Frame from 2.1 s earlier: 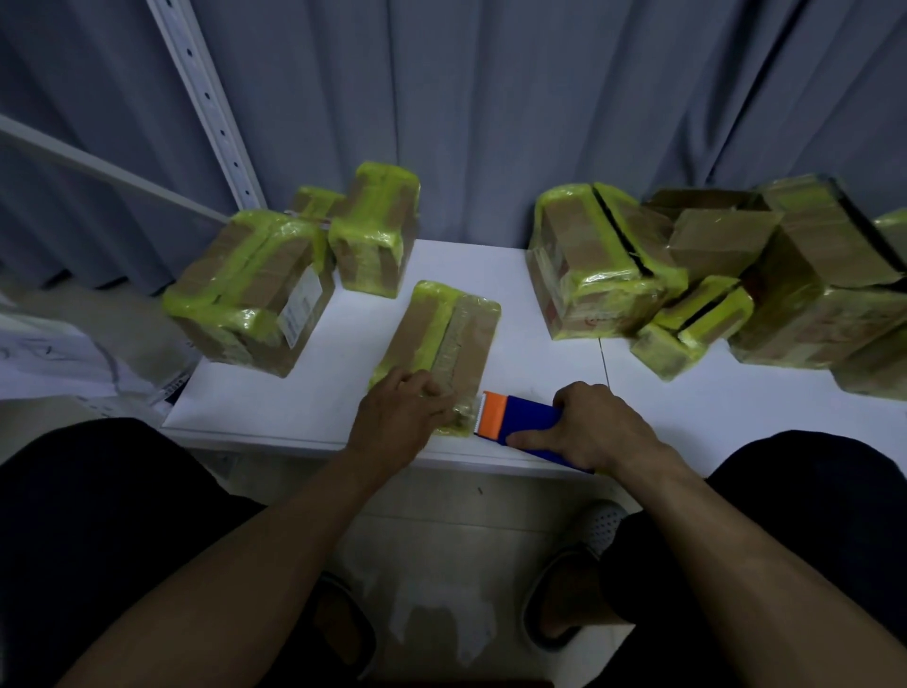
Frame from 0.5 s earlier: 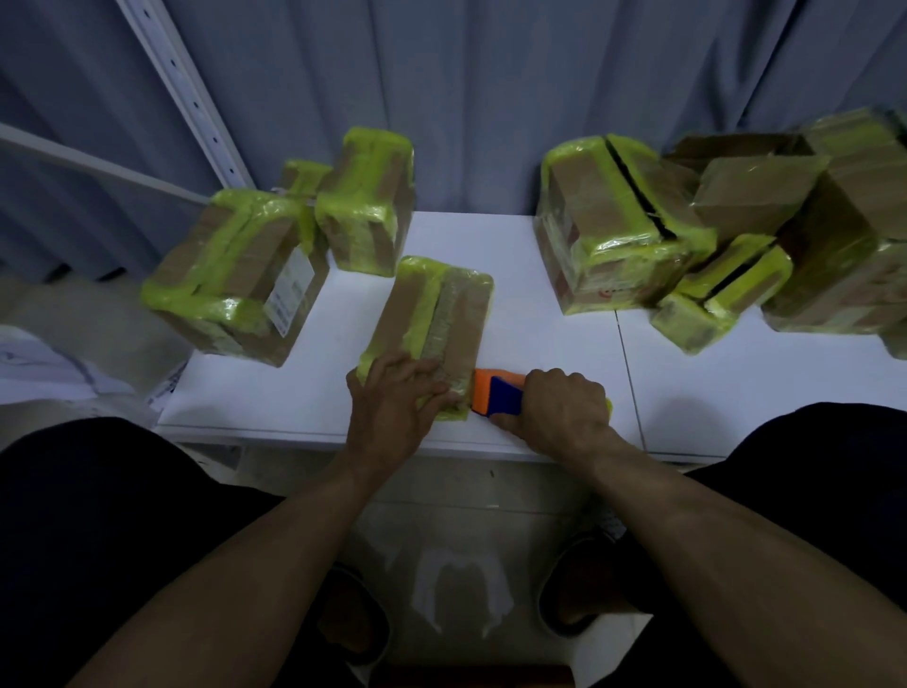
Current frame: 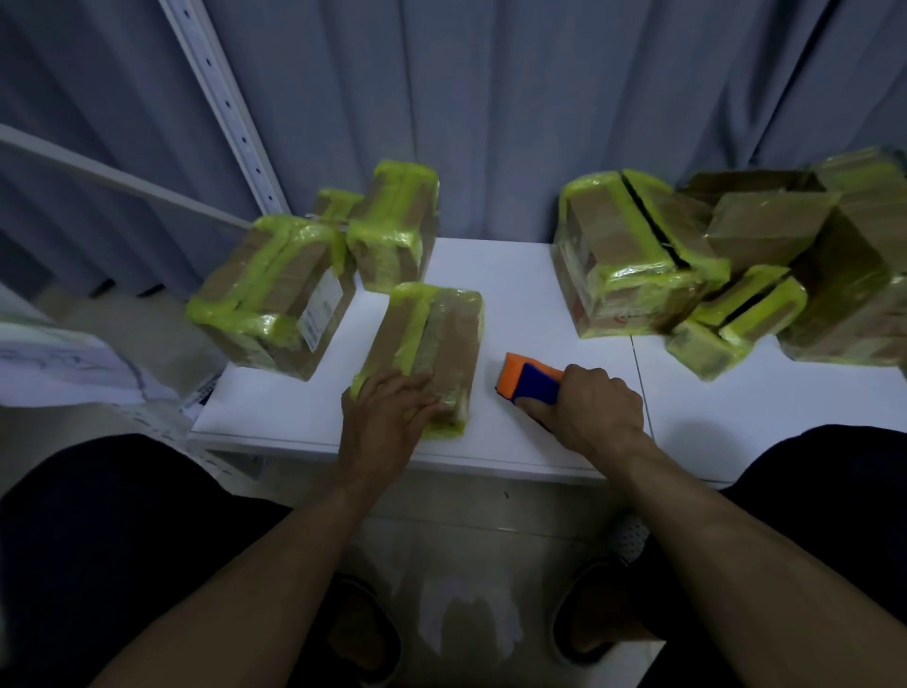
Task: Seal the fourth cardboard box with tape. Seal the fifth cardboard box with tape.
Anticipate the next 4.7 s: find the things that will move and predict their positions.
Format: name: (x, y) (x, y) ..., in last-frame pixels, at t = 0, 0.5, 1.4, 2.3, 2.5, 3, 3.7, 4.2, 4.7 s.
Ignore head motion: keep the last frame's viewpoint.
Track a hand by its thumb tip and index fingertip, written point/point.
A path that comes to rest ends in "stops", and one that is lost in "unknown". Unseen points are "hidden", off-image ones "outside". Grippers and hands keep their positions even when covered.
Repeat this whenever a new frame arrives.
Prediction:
blue and orange tape dispenser: (543, 387) (486, 397) (530, 316) (739, 217) (721, 224) (676, 248) (645, 250) (607, 278) (607, 277)
narrow cardboard box with yellow tape: (421, 356) (373, 373) (359, 322) stops
wide cardboard box with yellow tape: (633, 254) (633, 254) (633, 254) (631, 245) (611, 259) (526, 313) (570, 337) (585, 374) (583, 372)
left hand: (439, 401)/(439, 399) (414, 440)/(399, 398) (457, 344)/(424, 299) (598, 272)/(595, 275) (560, 285)/(563, 292) (565, 359)/(554, 323) (580, 367)/(541, 279) (569, 412)/(528, 307) (503, 288)/(520, 306)
right hand: (519, 399)/(571, 393) (454, 400)/(510, 394) (508, 293)/(543, 334) (733, 188)/(736, 240) (714, 193)/(721, 251) (663, 216)/(685, 267) (635, 232)/(659, 268) (599, 242)/(625, 293) (596, 243)/(632, 291)

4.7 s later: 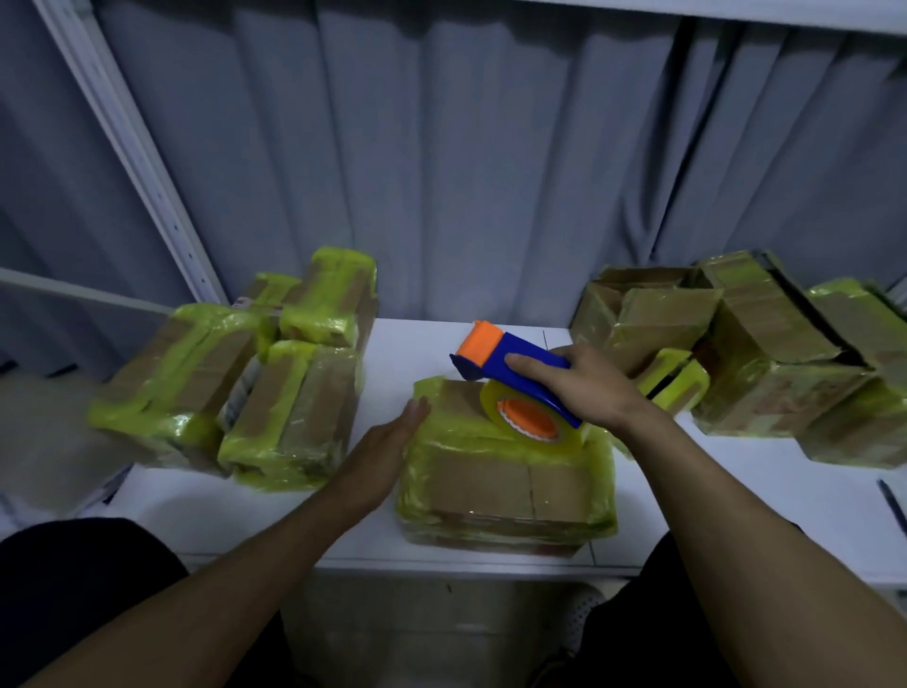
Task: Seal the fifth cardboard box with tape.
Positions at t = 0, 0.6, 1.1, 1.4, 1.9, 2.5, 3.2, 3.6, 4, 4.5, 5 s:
blue and orange tape dispenser: (520, 380) (506, 412) (498, 413) (484, 413) (498, 416) (488, 421) (492, 426) (489, 419) (494, 420) (502, 416) (556, 426)
left hand: (421, 394)/(442, 406) (429, 393)/(431, 387) (420, 394)/(419, 387) (393, 394)/(389, 383) (334, 431)/(332, 428) (407, 442)/(378, 449) (419, 464)/(406, 439) (413, 431)/(423, 457) (458, 488)/(433, 405) (466, 486)/(444, 396) (467, 484)/(434, 401)
right hand: (507, 350)/(544, 392) (496, 388)/(515, 417) (487, 388)/(514, 417) (461, 392)/(509, 418) (460, 405)/(515, 409) (440, 417)/(509, 402) (474, 405)/(496, 398) (464, 393)/(510, 389) (488, 402)/(520, 395) (494, 389)/(527, 404) (537, 403)/(587, 420)

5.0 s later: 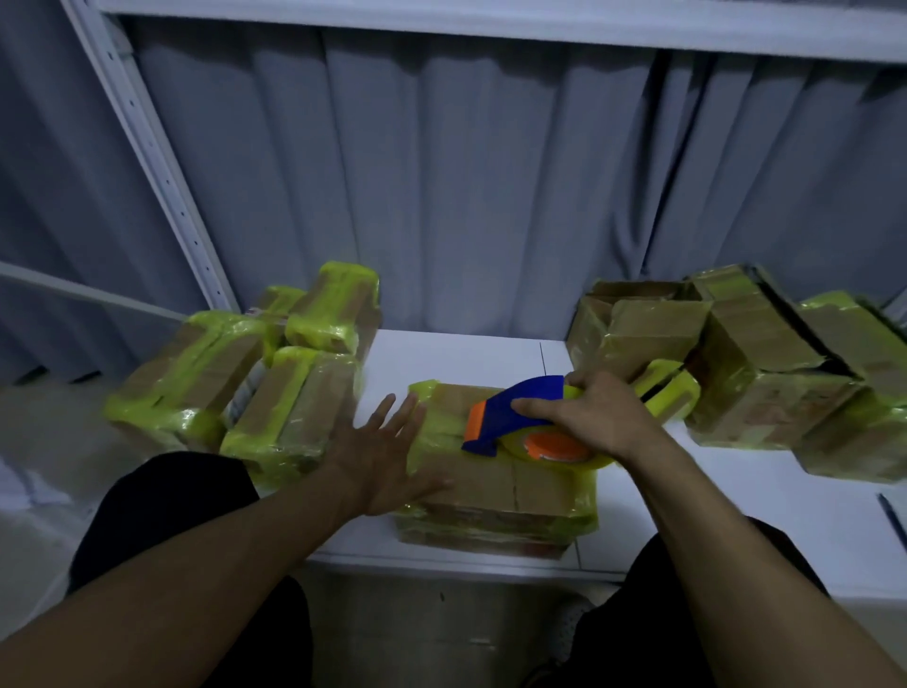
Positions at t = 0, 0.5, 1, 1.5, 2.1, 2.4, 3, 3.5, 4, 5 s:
blue and orange tape dispenser: (531, 421) (518, 417) (465, 408) (498, 415) (488, 408) (511, 411) (502, 405) (503, 400) (537, 415) (565, 436)
wide cardboard box with yellow tape: (496, 468) (491, 464) (451, 455) (459, 458) (451, 448) (450, 447) (440, 431) (435, 426) (436, 425) (444, 417)
left hand: (449, 477)/(424, 401) (443, 514)/(440, 420) (414, 501)/(402, 406) (421, 502)/(413, 407) (428, 482)/(431, 395) (435, 493)/(428, 397) (417, 466)/(430, 379) (452, 479)/(443, 383) (454, 481)/(445, 383) (488, 477)/(466, 388)
right hand: (513, 399)/(562, 416) (494, 389)/(544, 398) (441, 382)/(494, 402) (467, 388)/(522, 402) (453, 387)/(503, 386) (476, 382)/(529, 394) (464, 379)/(501, 382) (470, 376)/(510, 380) (500, 388)/(546, 402) (538, 400)/(579, 432)

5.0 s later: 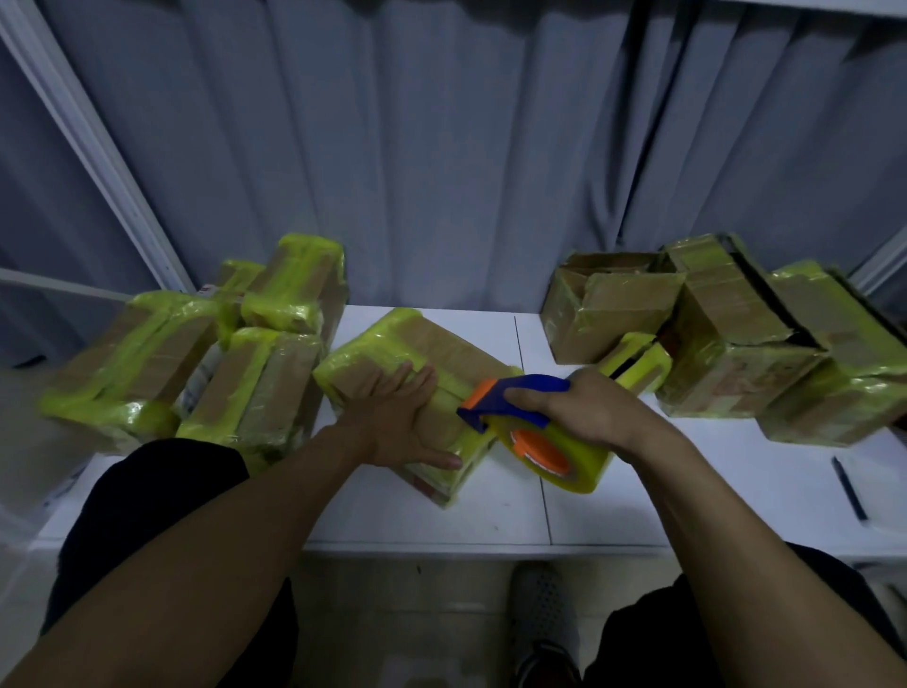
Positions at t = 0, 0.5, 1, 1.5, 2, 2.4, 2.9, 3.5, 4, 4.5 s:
blue and orange tape dispenser: (534, 421) (517, 428) (514, 435) (545, 468) (551, 469) (578, 515) (534, 487) (519, 465) (522, 479) (533, 506)
wide cardboard box with yellow tape: (412, 401) (418, 387) (417, 386) (420, 386) (419, 385) (423, 386) (424, 382) (421, 381) (415, 390) (411, 407)
left hand: (457, 463)/(435, 370) (441, 444)/(447, 367) (454, 448)/(455, 376) (459, 451)/(470, 383) (461, 447)/(474, 384) (474, 428)/(474, 386) (494, 423)/(476, 381) (460, 394)/(474, 381) (484, 435)/(470, 389) (451, 460)/(452, 409)
right hand: (506, 385)/(549, 416) (498, 403)/(523, 426) (483, 400)/(521, 433) (514, 435)/(549, 470) (526, 437)/(554, 475) (550, 477)/(585, 519) (506, 451)/(540, 482) (486, 444)/(531, 466) (480, 447)/(523, 474) (489, 483)/(544, 503)

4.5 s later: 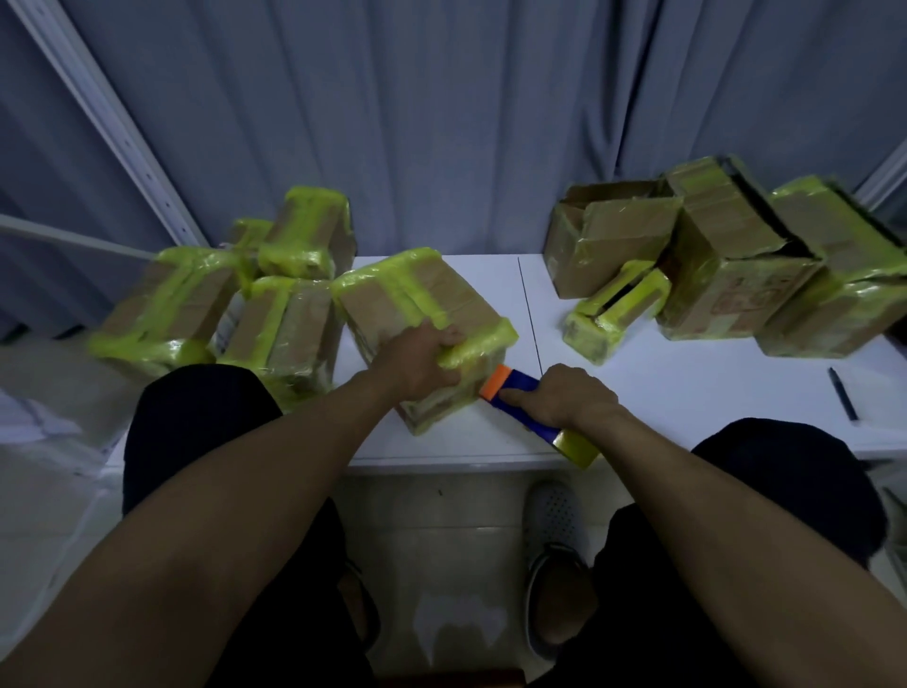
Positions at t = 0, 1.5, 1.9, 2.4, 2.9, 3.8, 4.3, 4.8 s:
blue and orange tape dispenser: (537, 410) (486, 416) (462, 408) (453, 396) (432, 381) (432, 370) (443, 371) (442, 371)
left hand: (461, 375)/(460, 332) (406, 383)/(427, 387) (394, 387)/(402, 386) (311, 379)/(318, 383) (333, 384)/(334, 390) (357, 368)/(387, 370) (385, 387)/(387, 359) (391, 385)/(387, 363)
right hand: (497, 391)/(547, 407) (485, 416)/(500, 421) (455, 398)/(482, 412) (428, 393)/(486, 399) (393, 382)/(459, 367) (394, 375)/(448, 344) (408, 374)/(464, 357) (408, 378)/(468, 361)

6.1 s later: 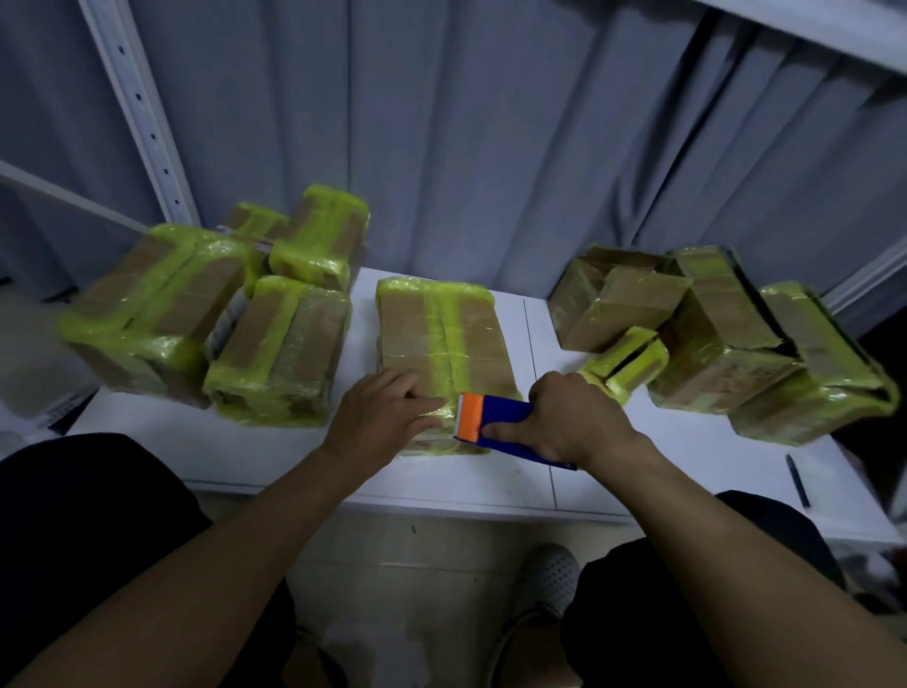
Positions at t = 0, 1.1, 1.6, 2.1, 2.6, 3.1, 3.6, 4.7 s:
blue and orange tape dispenser: (517, 430) (538, 443) (557, 450) (551, 453) (576, 465) (568, 466) (604, 488) (534, 460)
left hand: (434, 430)/(440, 408) (445, 440)/(457, 413) (448, 430)/(452, 414) (466, 450)/(476, 425) (462, 432)/(472, 417) (480, 447)/(492, 424) (461, 435)/(472, 417) (467, 439)/(475, 420)
right hand: (481, 427)/(540, 412) (502, 438)/(557, 434) (523, 445)/(577, 442) (517, 447)/(567, 449) (547, 458)/(599, 463) (537, 457)/(586, 462) (575, 477)/(622, 488) (511, 455)/(555, 456)

